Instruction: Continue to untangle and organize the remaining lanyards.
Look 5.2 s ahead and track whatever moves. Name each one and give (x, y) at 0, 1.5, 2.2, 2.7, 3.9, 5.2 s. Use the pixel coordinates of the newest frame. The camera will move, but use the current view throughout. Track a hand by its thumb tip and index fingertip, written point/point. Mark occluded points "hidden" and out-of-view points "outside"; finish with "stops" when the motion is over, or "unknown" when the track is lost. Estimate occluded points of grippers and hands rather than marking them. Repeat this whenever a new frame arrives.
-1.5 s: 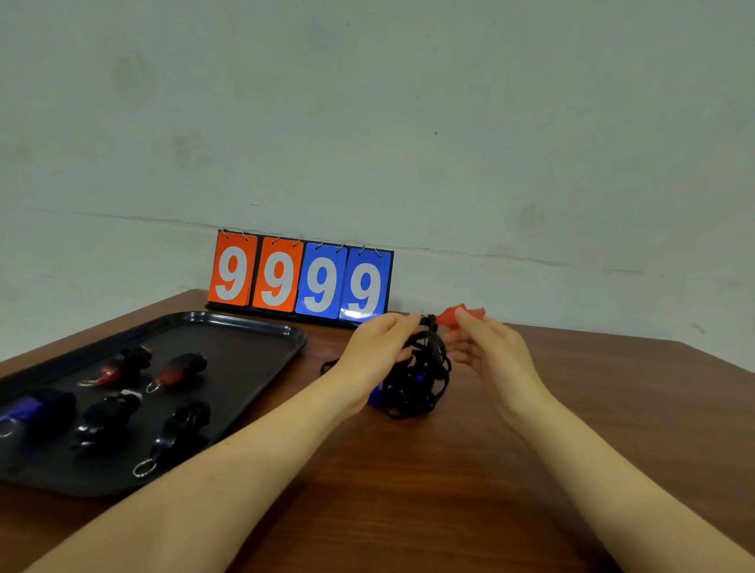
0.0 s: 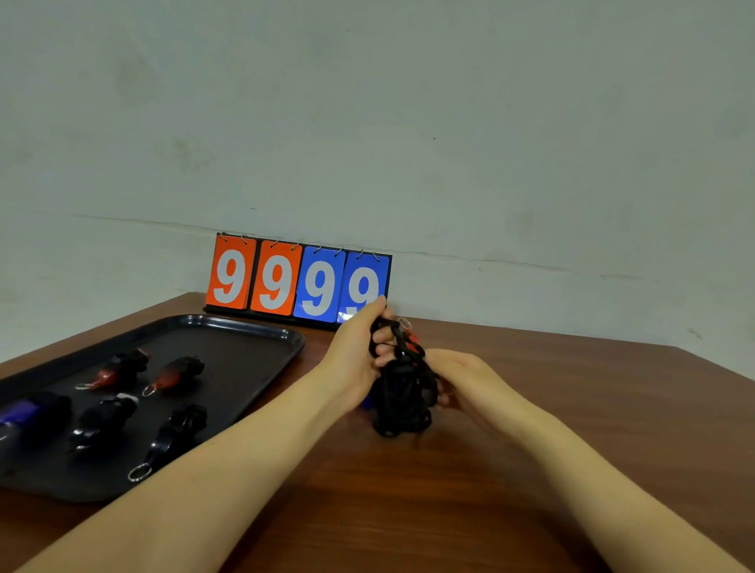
red whistle with black lanyard: (412, 341) (382, 352) (391, 363) (424, 398) (428, 380) (400, 369)
tangled bundle of black lanyards: (405, 393) (487, 407) (475, 414) stops
left hand: (385, 300)/(389, 319) (361, 281)/(378, 288) (366, 295)/(378, 307) (417, 340)/(424, 352) (406, 323)/(421, 340) (396, 318)/(408, 310)
right hand: (418, 355)/(416, 386) (490, 335)/(487, 329) (439, 327)/(431, 339) (451, 318)/(440, 331) (435, 354)/(427, 345) (439, 339)/(424, 346)

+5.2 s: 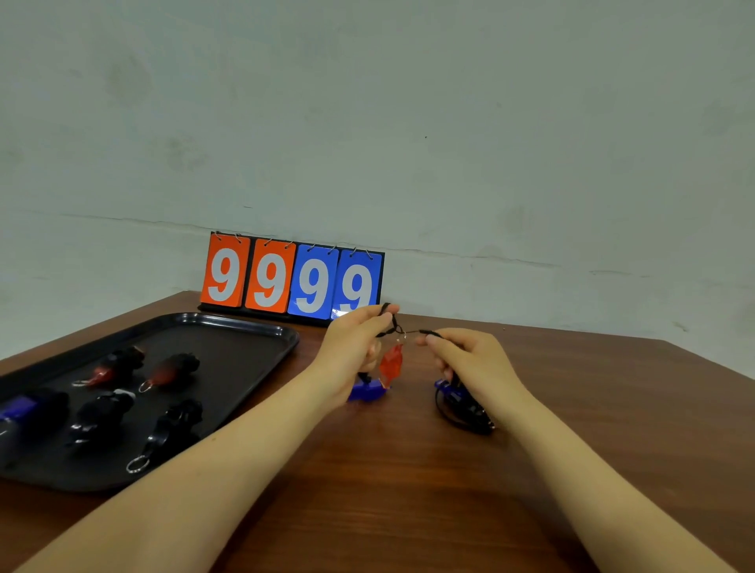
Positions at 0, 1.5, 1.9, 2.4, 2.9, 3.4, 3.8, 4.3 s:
red whistle with black lanyard: (392, 363) (442, 335) (427, 329) (394, 368) (402, 362) (399, 373) (384, 335) (424, 333)
left hand: (387, 313)/(399, 305) (376, 317)/(391, 307) (384, 300)/(380, 282) (395, 317)/(405, 287) (377, 313)/(385, 287) (419, 346)/(400, 292) (392, 310)/(395, 291) (392, 303)/(403, 303)
right hand: (429, 334)/(415, 340) (448, 328)/(431, 327) (428, 334)/(431, 323) (404, 344)/(402, 337) (438, 330)/(430, 351) (460, 320)/(459, 338) (434, 337)/(427, 328) (422, 334)/(404, 343)

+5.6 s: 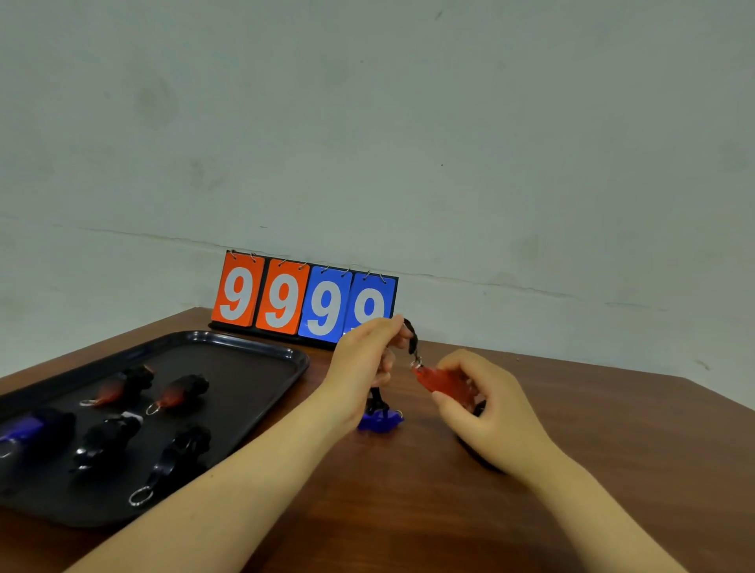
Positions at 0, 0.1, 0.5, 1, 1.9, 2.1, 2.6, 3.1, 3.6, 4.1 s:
red whistle with black lanyard: (442, 383) (442, 381) (436, 385) (399, 404) (415, 394) (418, 390) (428, 388) (424, 402) (454, 422) (458, 399)
left hand: (398, 320)/(410, 337) (397, 318)/(409, 335) (408, 316)/(425, 309) (402, 312)/(422, 302) (442, 354)/(408, 284) (444, 359)/(429, 297) (422, 346)/(428, 322) (433, 363)/(446, 342) (439, 347)/(443, 382) (370, 311)/(393, 325)
right hand: (431, 395)/(429, 383) (432, 395)/(430, 383) (416, 398)/(421, 376) (409, 382)/(413, 386) (442, 360)/(432, 365) (454, 353)/(441, 361) (469, 350)/(457, 363) (480, 336)/(466, 354) (485, 337)/(469, 353) (494, 337)/(475, 351)

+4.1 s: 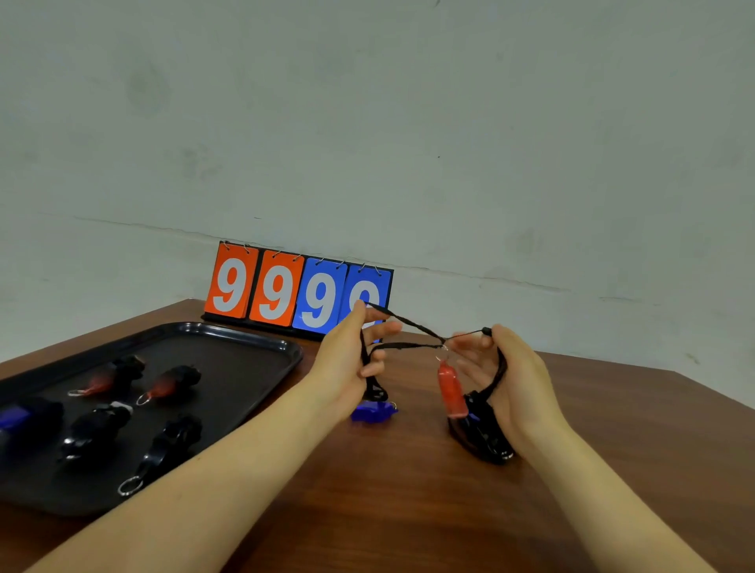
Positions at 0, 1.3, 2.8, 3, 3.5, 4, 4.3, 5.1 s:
red whistle with black lanyard: (452, 390) hidden (475, 400) stops
blue whistle with black lanyard: (374, 411) (374, 412) (358, 421) (349, 429) (343, 432) (342, 407) (356, 404) (393, 397)
left hand: (365, 302)/(387, 316) (390, 321)/(402, 351) (389, 310)/(403, 325) (415, 323)/(425, 344) (421, 354)/(412, 373) (381, 350)/(382, 371) (416, 340)/(422, 373) (407, 388)/(416, 390)
right hand: (489, 328)/(469, 342) (462, 350)/(450, 358) (494, 371)/(511, 334) (436, 370)/(436, 318) (462, 347)/(465, 364) (515, 365)/(506, 375) (429, 380)/(433, 332) (493, 347)/(494, 368)

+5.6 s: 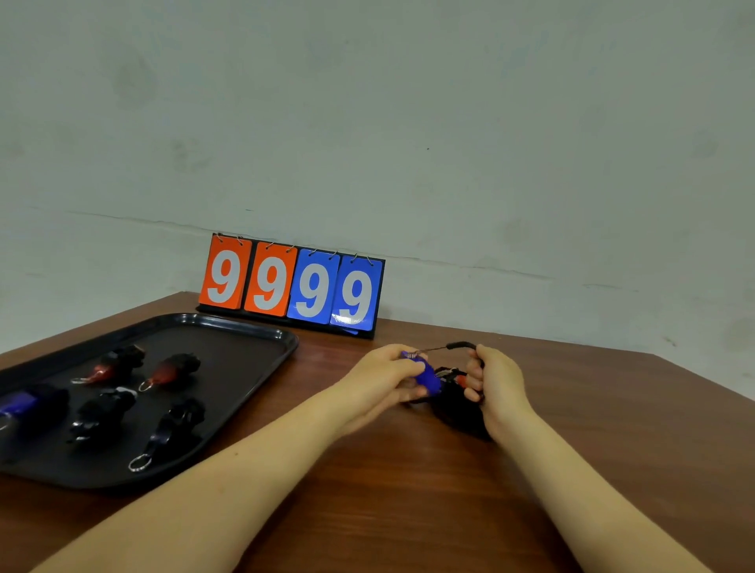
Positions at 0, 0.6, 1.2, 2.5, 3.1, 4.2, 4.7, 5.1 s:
blue whistle with black lanyard: (423, 375) (395, 346) (422, 373) (424, 380) (415, 342) (445, 359) (409, 337) (404, 368)
left hand: (423, 367)/(431, 360) (390, 340)/(394, 331) (417, 366)/(427, 352) (420, 371)/(432, 355) (405, 331)/(413, 316) (434, 345)/(451, 334) (397, 324)/(407, 307) (404, 355)/(417, 346)
right hand: (475, 352)/(467, 358) (410, 361)/(405, 373) (440, 345)/(428, 359) (441, 339)/(431, 363) (420, 359)/(413, 385) (468, 325)/(457, 349) (411, 359)/(410, 392) (428, 344)/(419, 369)

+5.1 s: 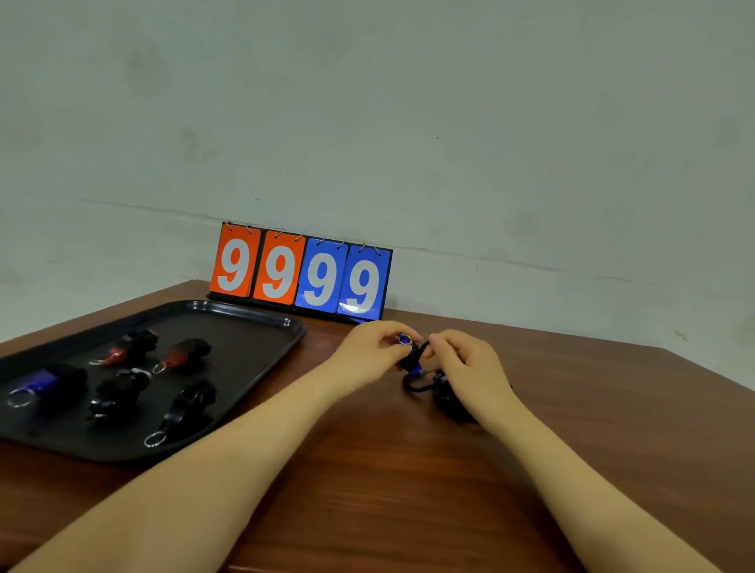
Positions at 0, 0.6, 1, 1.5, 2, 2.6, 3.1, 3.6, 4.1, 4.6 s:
blue whistle with black lanyard: (410, 357) (427, 307) (403, 339) (431, 339) (415, 327) (409, 334) (420, 341) (401, 329) (411, 347) (417, 346)
left hand: (410, 344)/(424, 336) (413, 304)/(424, 289) (402, 331)/(413, 320) (423, 327)/(436, 321) (404, 321)/(408, 319) (401, 315)/(403, 320) (415, 323)/(431, 322) (399, 317)/(407, 320) (409, 327)/(421, 333) (412, 326)/(426, 332)
right hand: (434, 334)/(425, 357) (435, 330)/(440, 364) (411, 352)/(405, 371) (446, 329)/(431, 350) (429, 347)/(412, 356) (429, 340)/(427, 339) (435, 334)/(436, 335) (420, 346)/(416, 346) (424, 344)/(419, 347) (432, 337)/(422, 340)

